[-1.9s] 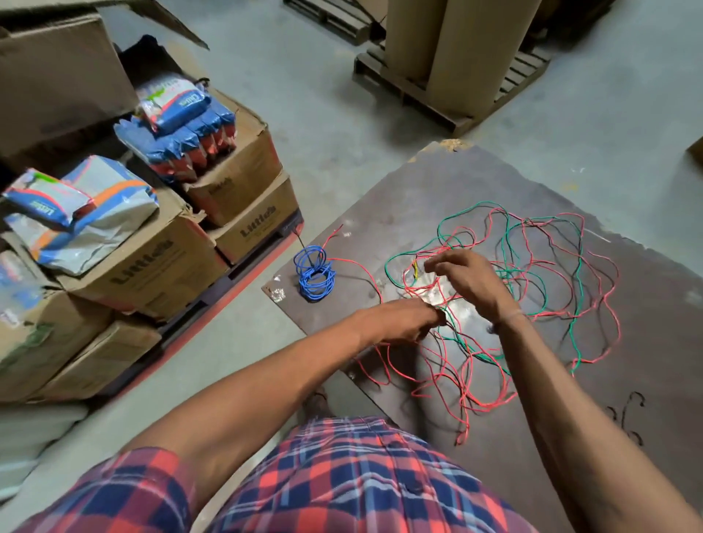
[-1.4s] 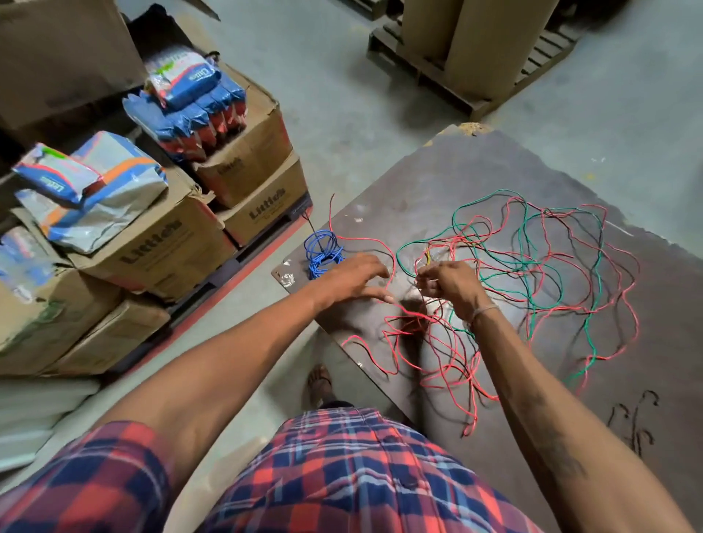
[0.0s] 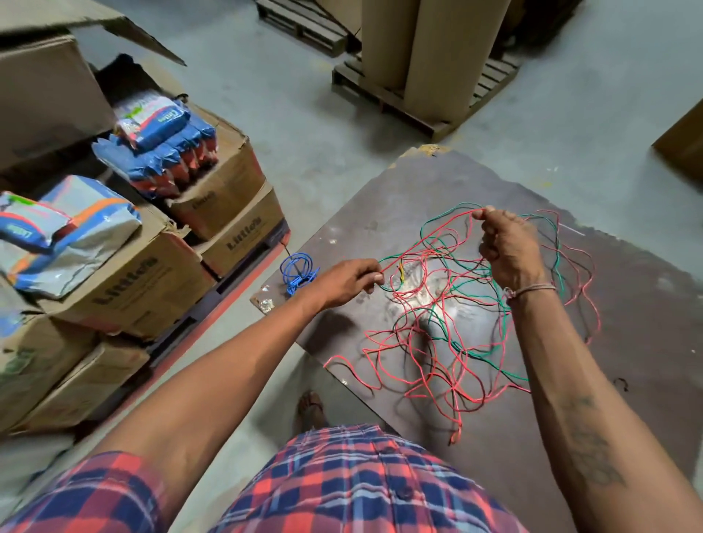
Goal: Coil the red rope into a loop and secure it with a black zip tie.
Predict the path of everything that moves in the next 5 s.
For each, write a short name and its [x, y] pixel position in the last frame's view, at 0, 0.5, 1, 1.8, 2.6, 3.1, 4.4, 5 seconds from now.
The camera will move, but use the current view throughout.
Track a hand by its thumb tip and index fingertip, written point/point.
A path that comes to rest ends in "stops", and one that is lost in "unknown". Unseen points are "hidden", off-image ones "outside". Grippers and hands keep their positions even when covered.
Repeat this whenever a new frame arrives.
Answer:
red rope: [434, 297] [420, 316] [442, 339] [428, 337] [431, 335] [397, 319] [330, 243] [348, 238]
left hand: [380, 274]/[377, 283] [371, 264]/[385, 257] [410, 307]/[411, 290] [412, 302]/[422, 280] [413, 337]/[435, 330] [391, 288]/[402, 267] [320, 214]/[336, 205] [344, 226]/[350, 232]
right hand: [486, 212]/[476, 216] [419, 318]/[424, 323] [448, 341]/[453, 347] [412, 353]/[406, 372] [478, 270]/[454, 279] [407, 346]/[407, 376] [333, 291]/[337, 305] [367, 266]/[374, 269]

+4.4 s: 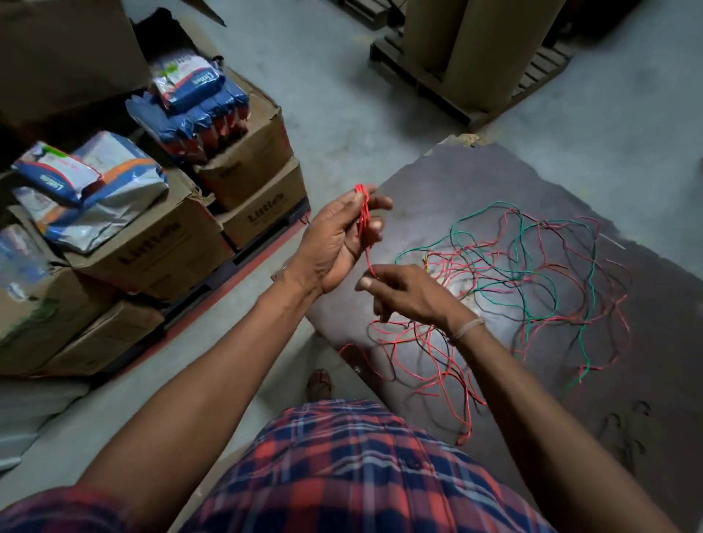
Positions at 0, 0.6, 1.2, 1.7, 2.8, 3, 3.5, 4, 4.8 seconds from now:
red rope: [366, 231] [384, 227] [395, 221] [385, 204] [400, 231] [383, 218] [401, 233] [410, 222] [424, 236]
left hand: [360, 200]/[376, 191] [380, 214]/[385, 220] [387, 207]/[416, 211] [401, 213]/[401, 218] [392, 218]/[425, 222] [387, 204]/[399, 202] [396, 237]/[401, 248] [407, 209]/[438, 217] [421, 235]/[420, 252]
right hand: [363, 280]/[364, 295] [403, 260]/[410, 263] [419, 226]/[414, 241] [405, 288]/[408, 285] [420, 253]/[429, 269] [378, 283]/[385, 311] [466, 223]/[458, 229] [426, 234]/[420, 257] [475, 246]/[470, 247]

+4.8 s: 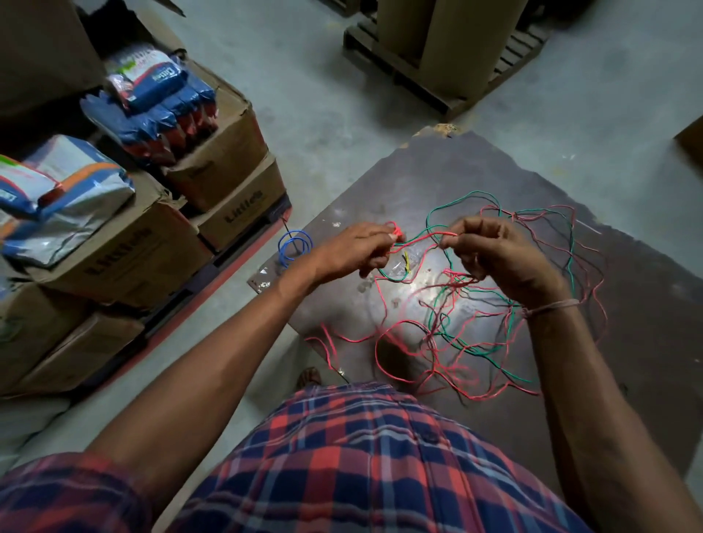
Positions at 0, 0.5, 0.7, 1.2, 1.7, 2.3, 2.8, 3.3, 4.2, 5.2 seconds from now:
red rope: [398, 236] [387, 215] [364, 197] [363, 202] [367, 216] [383, 216] [390, 211] [401, 218] [399, 249] [365, 230]
left hand: [395, 235]/[395, 252] [379, 202]/[417, 206] [359, 178]/[383, 178] [379, 207]/[380, 222] [379, 230]/[374, 242] [396, 236]/[394, 227] [402, 235]/[399, 239] [405, 244]/[408, 241] [390, 227]/[422, 243] [381, 239]/[373, 239]
right hand: [449, 244]/[444, 246] [409, 252]/[402, 256] [394, 275]/[397, 277] [407, 272]/[401, 283] [440, 238]/[436, 252] [413, 276]/[403, 279] [423, 250]/[427, 252] [437, 249]/[432, 251] [418, 269]/[418, 287] [427, 307]/[432, 286]

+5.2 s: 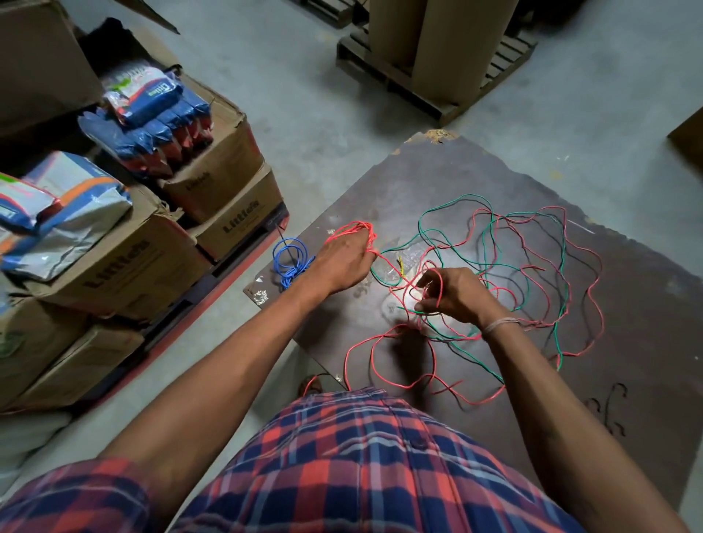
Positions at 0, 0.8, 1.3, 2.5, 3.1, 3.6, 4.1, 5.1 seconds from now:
red rope: [357, 236] [366, 241] [351, 247] [317, 231] [367, 267] [324, 230] [349, 236] [381, 261]
left hand: [373, 245]/[365, 245] [370, 246]/[355, 254] [379, 262]/[351, 265] [339, 235]/[342, 244] [363, 253]/[389, 277] [315, 207]/[344, 203] [372, 260]/[358, 258] [384, 259]/[394, 272]
right hand: [421, 310]/[425, 290] [423, 270]/[425, 244] [424, 247]/[432, 249] [379, 315]/[382, 323] [426, 240]/[422, 251] [387, 289]/[385, 283] [404, 288]/[400, 280] [454, 220]/[440, 224]

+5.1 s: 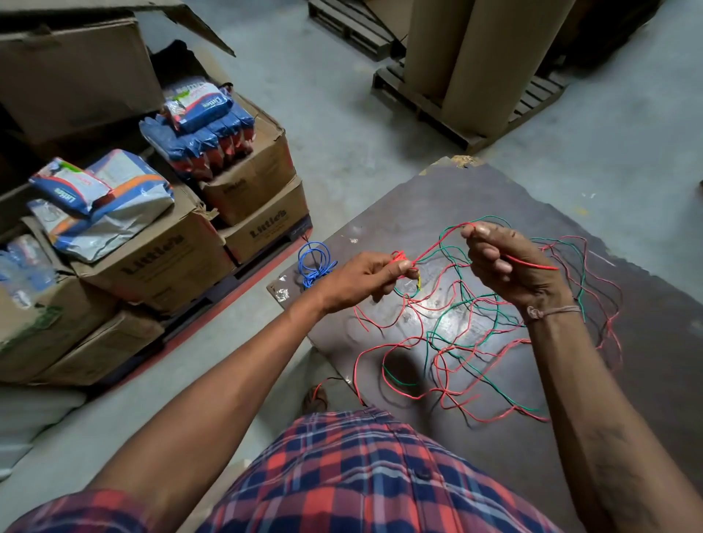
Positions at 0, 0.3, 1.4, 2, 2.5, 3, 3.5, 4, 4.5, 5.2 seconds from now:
red rope: [402, 264] [400, 264] [362, 231] [406, 270] [404, 264] [411, 267] [421, 260] [438, 267] [457, 297] [481, 354]
left hand: [405, 262]/[413, 277] [395, 246]/[420, 263] [376, 231]/[388, 246] [403, 250]/[410, 276] [392, 237]/[391, 258] [400, 240]/[401, 260] [410, 231]/[399, 234] [424, 239]/[416, 244] [442, 269]/[450, 269] [474, 328]/[482, 327]
right hand: [474, 231]/[460, 233] [446, 254]/[449, 253] [406, 300]/[398, 295] [433, 229]/[448, 212] [404, 270]/[423, 235] [409, 276]/[425, 238] [426, 263]/[424, 245] [444, 265]/[446, 254] [465, 296]/[467, 288] [525, 356]/[522, 357]

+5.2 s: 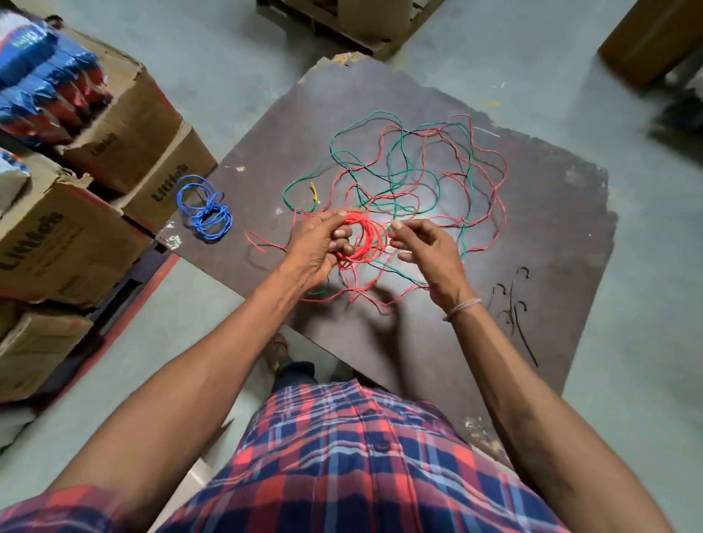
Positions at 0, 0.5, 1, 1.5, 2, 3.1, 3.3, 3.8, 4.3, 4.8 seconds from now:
red rope: [360, 238] [371, 252] [358, 251] [355, 244] [349, 239] [355, 234] [354, 230] [349, 225] stops
black zip tie: [492, 302] [492, 302] [474, 274] [371, 241] [356, 224] [367, 197] [367, 190] [355, 195] stops
left hand: [347, 214]/[356, 212] [360, 231]/[370, 227] [344, 230]/[357, 227] [340, 220]/[351, 218] [343, 215]/[357, 213] [349, 208]/[352, 213] [349, 206]/[352, 211] [347, 201]/[345, 200] [347, 201]/[347, 201] [352, 202]/[351, 203]
right hand: [394, 226]/[396, 230] [490, 306]/[496, 312] [477, 283]/[473, 288] [396, 234]/[394, 234] [374, 224]/[378, 230] [372, 192]/[397, 175] [373, 190]/[382, 185] [367, 194]/[363, 192] [362, 195]/[361, 194] [363, 199]/[362, 196]

